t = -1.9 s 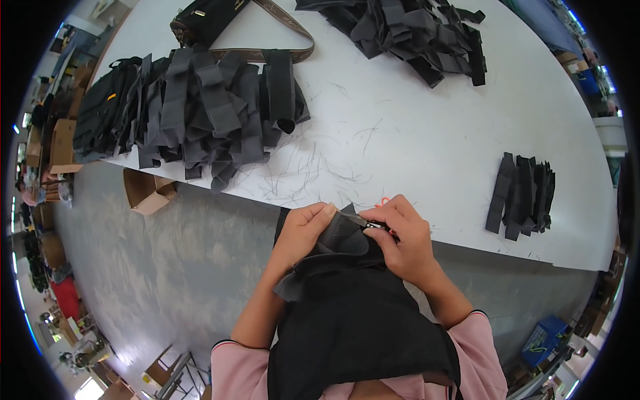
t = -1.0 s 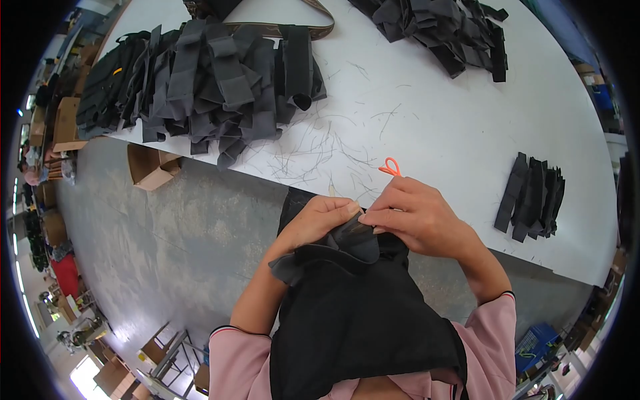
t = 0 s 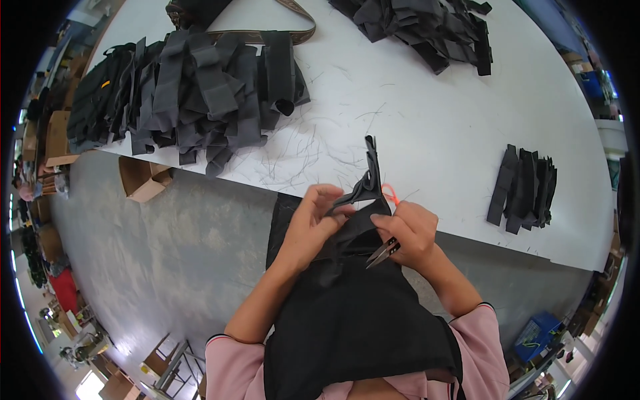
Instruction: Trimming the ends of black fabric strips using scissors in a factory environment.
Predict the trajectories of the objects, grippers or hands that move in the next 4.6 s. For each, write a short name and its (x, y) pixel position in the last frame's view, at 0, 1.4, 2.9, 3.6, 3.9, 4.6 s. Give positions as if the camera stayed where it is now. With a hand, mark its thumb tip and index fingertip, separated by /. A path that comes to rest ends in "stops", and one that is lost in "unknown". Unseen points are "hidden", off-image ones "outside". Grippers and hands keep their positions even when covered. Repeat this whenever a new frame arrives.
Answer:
dark grey fabric strip with loops: (358, 205) (340, 189) (352, 196) (342, 192) (330, 191) (314, 186)
black thread snips with orange cord: (385, 251) (373, 219) (376, 222) (379, 222) (380, 204) (350, 245)
left hand: (344, 217)/(342, 190) (343, 219)/(333, 194) (348, 228)/(342, 203) (344, 222)/(334, 197) (338, 205)/(339, 189) (292, 180)/(329, 173)
right hand: (381, 221)/(377, 216) (377, 228)/(376, 214) (383, 230)/(378, 217) (380, 230)/(379, 218) (365, 213)/(371, 194) (346, 247)/(349, 233)

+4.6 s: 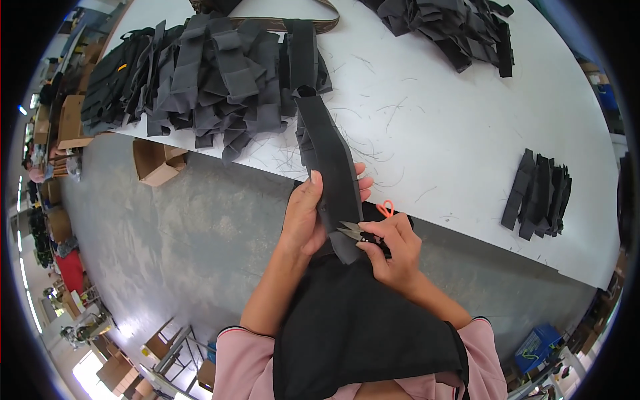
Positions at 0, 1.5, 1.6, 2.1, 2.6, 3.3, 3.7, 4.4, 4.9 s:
dark grey fabric strip with loops: (332, 175) (334, 173) (334, 172) (336, 179) (340, 185) (337, 190) (340, 190) (334, 196) (327, 208)
black thread snips with orange cord: (366, 237) (371, 217) (367, 213) (375, 223) (386, 215) (350, 227) (345, 228) (352, 221) (351, 231)
left hand: (311, 168)/(348, 163) (319, 179)/(350, 166) (322, 181)/(351, 167) (318, 185)/(338, 178) (321, 186)/(338, 183) (335, 201)/(358, 198) (340, 201)/(360, 199) (335, 204)/(357, 197) (324, 198)/(342, 183)
right hand: (361, 240)/(366, 224) (367, 220)/(372, 203) (364, 218)/(368, 201) (376, 225)/(379, 213) (381, 214)/(386, 202) (348, 227)/(352, 213) (345, 231)/(346, 218) (346, 233)/(349, 216) (341, 241)/(343, 226)

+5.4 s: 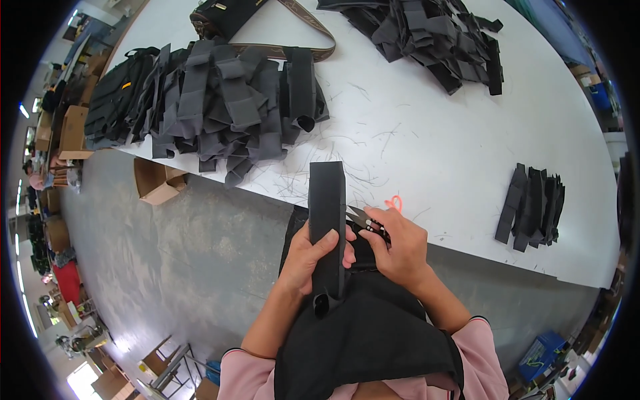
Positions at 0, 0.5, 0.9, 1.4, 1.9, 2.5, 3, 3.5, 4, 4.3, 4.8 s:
dark grey fabric strip with loops: (327, 232) (329, 236) (334, 239) (339, 246) (342, 250) (331, 229) (333, 224) (344, 233) (335, 236) (337, 238) (341, 240)
black thread snips with orange cord: (370, 224) (384, 228) (379, 222) (365, 228) (381, 198) (375, 195) (378, 204) (383, 182) (377, 228) (372, 228) (367, 226)
left hand: (337, 232)/(345, 228) (339, 236)/(344, 230) (346, 240)/(334, 203) (352, 247)/(344, 212) (340, 225)/(354, 211) (352, 221)/(354, 194) (349, 225)/(351, 197) (349, 237)/(344, 198) (342, 221)/(341, 214) (343, 225)/(342, 216) (346, 230)/(339, 209)
right hand: (364, 229)/(370, 210) (372, 232)/(376, 215) (374, 231)/(378, 209) (364, 234)/(364, 218) (369, 213)/(372, 199) (382, 206)/(378, 196) (386, 210)/(384, 203) (368, 191)/(368, 194) (373, 231)/(379, 217) (374, 230)/(374, 219) (367, 231)/(368, 216)

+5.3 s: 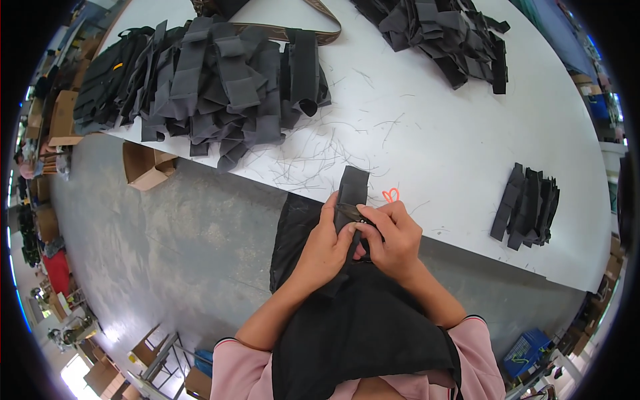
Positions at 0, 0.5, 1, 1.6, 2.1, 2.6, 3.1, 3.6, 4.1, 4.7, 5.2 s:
dark grey fabric strip with loops: (345, 228) (346, 227) (344, 233) (336, 235) (335, 233) (335, 232) (335, 231) (337, 233) (341, 233) (336, 233) (331, 227)
black thread snips with orange cord: (362, 220) (369, 223) (377, 216) (369, 251) (381, 230) (382, 226) (382, 223) (381, 231) (365, 229) (379, 227) (376, 217)
left hand: (351, 224)/(336, 192) (355, 227)/(337, 195) (359, 235)/(340, 206) (346, 233)/(339, 223) (340, 235)/(343, 224) (338, 240)/(336, 211) (339, 236)/(337, 210) (340, 241)/(340, 216) (345, 246)/(343, 220) (341, 245)/(343, 218) (336, 231)/(336, 212)
right hand: (365, 222)/(364, 208) (367, 223)/(370, 209) (355, 225)/(363, 219) (357, 246)/(354, 235) (372, 235)/(376, 216) (379, 230)/(384, 214) (376, 230)/(382, 214) (376, 230)/(379, 217) (362, 231)/(361, 212) (375, 228)/(377, 213) (373, 222)/(378, 212)

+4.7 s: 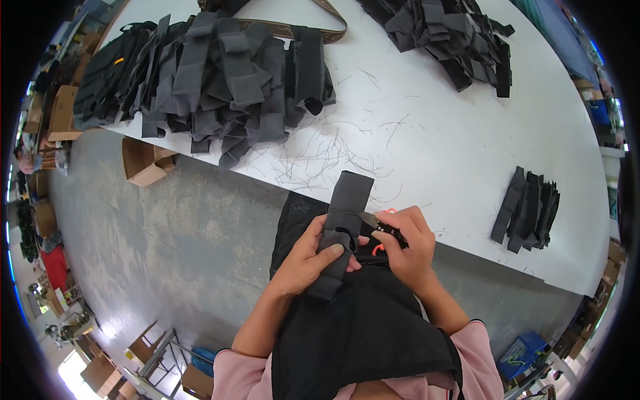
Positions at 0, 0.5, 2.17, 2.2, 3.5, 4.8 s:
dark grey fabric strip with loops: (340, 234) (334, 228) (335, 243) (335, 243) (296, 180) (279, 184)
black thread snips with orange cord: (383, 228) (380, 218) (349, 244) (350, 243) (356, 254) (350, 238)
left hand: (344, 246)/(346, 218) (340, 232)/(339, 212) (342, 253)/(346, 242) (343, 254)/(346, 242) (287, 168)/(299, 164) (264, 175)/(273, 154)
right hand: (379, 229)/(381, 214) (377, 223)/(382, 213) (359, 245)/(353, 234) (360, 245)/(353, 235) (355, 256)/(357, 245) (336, 252)/(333, 218)

